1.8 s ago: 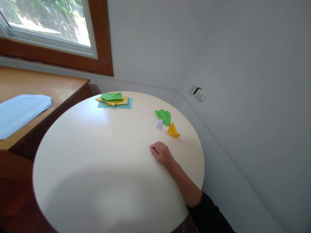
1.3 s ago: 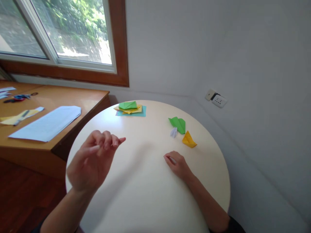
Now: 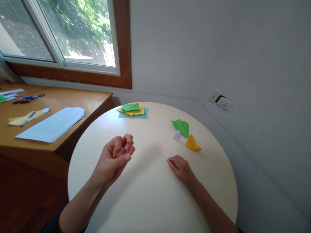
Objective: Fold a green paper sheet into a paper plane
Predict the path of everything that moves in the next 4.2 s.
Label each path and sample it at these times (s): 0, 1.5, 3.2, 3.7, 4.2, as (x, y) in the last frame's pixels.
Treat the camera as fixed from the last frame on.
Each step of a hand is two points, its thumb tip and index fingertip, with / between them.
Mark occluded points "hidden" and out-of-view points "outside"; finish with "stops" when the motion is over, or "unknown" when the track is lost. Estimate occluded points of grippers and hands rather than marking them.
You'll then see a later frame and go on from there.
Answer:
green paper plane: (181, 127) (181, 127) (159, 130) (156, 133) (152, 138)
yellow paper boat: (192, 144) (192, 144) (171, 141) (170, 145) (168, 151)
white folded origami piece: (177, 135) (177, 135) (162, 138) (161, 141) (157, 147)
right hand: (169, 161)/(168, 164) (205, 135)/(204, 132) (165, 123)/(163, 123) (162, 127)/(159, 126) (159, 131)/(156, 129)

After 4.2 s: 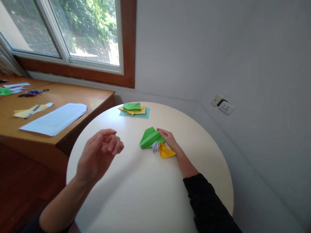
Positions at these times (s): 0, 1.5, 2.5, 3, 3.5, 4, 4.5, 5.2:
green paper plane: (151, 138) (146, 131) (144, 120) (145, 120) (146, 119) (165, 124) (161, 123) (161, 123)
yellow paper boat: (166, 151) (148, 145) (142, 131) (162, 141) (167, 140) (169, 138) stops
white folded origami piece: (155, 147) (134, 141) (134, 130) (155, 138) (157, 144) (157, 144) (158, 141) (156, 99)
right hand: (159, 131)/(156, 129) (154, 156)/(157, 139) (141, 136)/(145, 126) (163, 145)/(162, 138) (170, 145)/(170, 137) (175, 144)/(175, 139) (179, 139)/(178, 133) (159, 99)/(161, 92)

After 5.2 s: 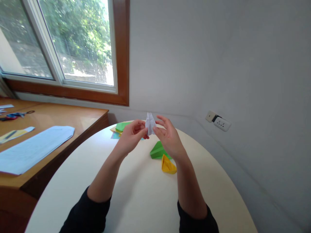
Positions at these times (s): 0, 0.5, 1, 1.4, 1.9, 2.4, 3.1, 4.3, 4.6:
white folded origami piece: (150, 124) (150, 126) (151, 124) (148, 124) (150, 125) (148, 127) (147, 131) (151, 126) (151, 126)
left hand: (151, 128)/(148, 128) (149, 128)/(145, 122) (148, 131)/(144, 134) (148, 131)/(147, 133) (148, 131)/(151, 131) (150, 131)/(150, 134) (148, 133)/(150, 123) (151, 133)/(147, 127) (149, 134)/(150, 132)
right hand: (154, 127)/(156, 117) (153, 129)/(157, 119) (153, 130)/(157, 125) (153, 130)/(152, 127) (148, 133)/(152, 126) (147, 135)/(149, 127) (147, 137)/(145, 127) (150, 133)/(156, 125) (149, 133)/(150, 125)

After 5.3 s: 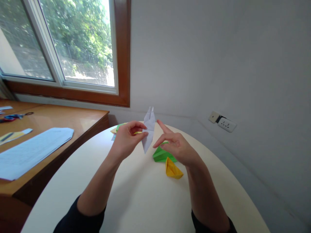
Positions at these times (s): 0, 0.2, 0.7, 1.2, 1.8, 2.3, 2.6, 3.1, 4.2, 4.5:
white folded origami piece: (149, 129) (149, 130) (150, 133) (151, 134) (153, 133) (150, 133) (153, 133) (154, 131) (151, 137) (152, 137)
left hand: (150, 133)/(146, 129) (150, 134)/(142, 127) (151, 134)/(147, 126) (153, 134)/(152, 127) (152, 133)/(150, 132) (152, 130)/(147, 126) (157, 133)/(154, 130) (160, 138)/(159, 138) (156, 134)/(153, 131) (153, 140)/(153, 134)
right hand: (161, 145)/(156, 147) (165, 137)/(165, 139) (151, 139)/(156, 125) (147, 139)/(148, 129) (151, 136)/(156, 146) (160, 128)/(165, 145) (152, 133)/(165, 147) (154, 137)/(162, 148) (148, 142)/(155, 138) (149, 144)/(155, 137)

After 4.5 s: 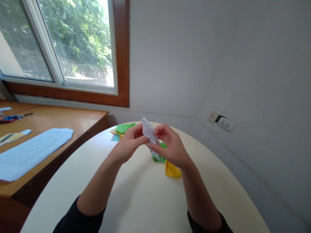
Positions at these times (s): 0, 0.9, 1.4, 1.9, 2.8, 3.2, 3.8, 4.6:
white folded origami piece: (151, 137) (150, 149) (144, 185) (141, 179) (148, 184) (151, 194) (150, 194) (150, 187)
left hand: (153, 139)/(152, 134) (150, 145)/(150, 140) (149, 179)/(141, 178) (142, 178)/(136, 173) (147, 183)/(137, 180) (150, 188)/(141, 182) (149, 184)/(140, 179) (150, 186)/(146, 185)
right hand: (148, 144)/(155, 137) (151, 151)/(154, 137) (146, 187)/(151, 171) (145, 192)/(142, 178) (149, 189)/(153, 187) (152, 190)/(156, 189) (153, 187)/(157, 182) (154, 186)/(156, 182)

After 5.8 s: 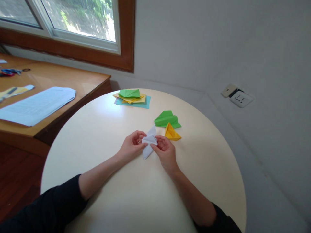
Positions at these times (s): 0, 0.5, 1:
right hand: (151, 144)/(155, 137) (149, 145)/(149, 141) (153, 144)/(152, 144)

